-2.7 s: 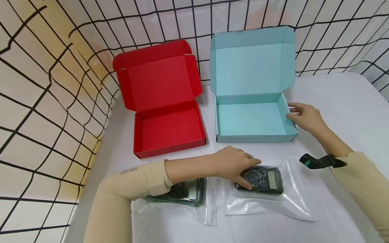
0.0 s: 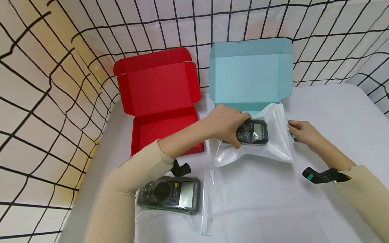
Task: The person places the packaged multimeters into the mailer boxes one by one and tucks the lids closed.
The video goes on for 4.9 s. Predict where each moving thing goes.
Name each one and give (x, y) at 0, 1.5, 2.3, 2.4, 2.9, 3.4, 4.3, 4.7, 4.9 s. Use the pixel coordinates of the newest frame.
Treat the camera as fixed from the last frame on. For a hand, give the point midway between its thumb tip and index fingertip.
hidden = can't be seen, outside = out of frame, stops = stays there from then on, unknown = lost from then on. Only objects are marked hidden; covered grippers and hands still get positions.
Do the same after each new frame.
small black multimeter in plastic bag: (246, 133) (245, 124) stops
left hand: (246, 133) (248, 124) (255, 123) (255, 123) (254, 125) (239, 99) (221, 83) stops
right hand: (287, 122) (287, 122) (287, 122) (287, 122) (287, 121) (287, 121) (297, 79) (298, 80) (299, 82)

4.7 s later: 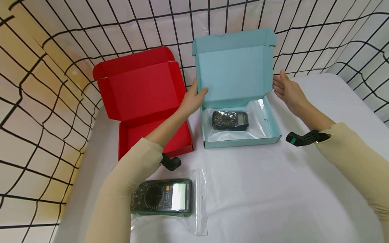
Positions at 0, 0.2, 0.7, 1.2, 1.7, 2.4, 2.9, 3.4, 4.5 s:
light blue mailer box: (236, 97) (236, 96) (237, 96) (239, 101) (241, 105) (242, 110) (244, 117) (244, 120) (240, 125)
left hand: (205, 82) (203, 83) (205, 90) (203, 99) (203, 100) (202, 98) (206, 103) (206, 114) (206, 131)
right hand: (279, 73) (280, 76) (282, 82) (286, 89) (287, 92) (291, 90) (294, 96) (290, 116) (280, 130)

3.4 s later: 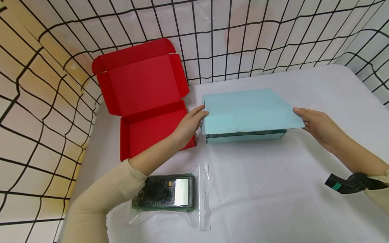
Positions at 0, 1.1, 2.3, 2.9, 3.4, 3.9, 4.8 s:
left hand: (209, 110) (209, 127) (210, 140) (211, 142) (211, 143) (211, 139) (209, 126)
right hand: (296, 111) (286, 126) (289, 133) (289, 137) (289, 138) (287, 132) (277, 131)

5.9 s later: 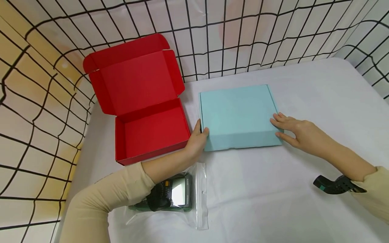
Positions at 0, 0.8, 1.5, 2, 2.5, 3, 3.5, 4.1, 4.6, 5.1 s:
left hand: (206, 124) (206, 124) (206, 124) (207, 124) (206, 124) (207, 126) (211, 134) stops
right hand: (275, 129) (276, 131) (278, 130) (279, 130) (279, 111) stops

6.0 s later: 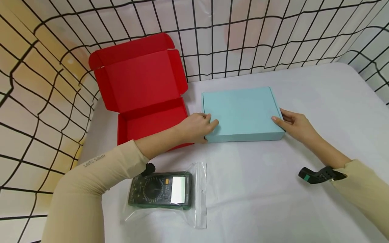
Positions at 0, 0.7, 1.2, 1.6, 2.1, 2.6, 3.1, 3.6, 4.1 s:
left hand: (213, 132) (212, 131) (213, 134) (196, 136) (170, 133) (166, 137) (166, 157) (172, 183) (172, 188)
right hand: (279, 113) (279, 113) (277, 105) (244, 107) (198, 109) (188, 112) stops

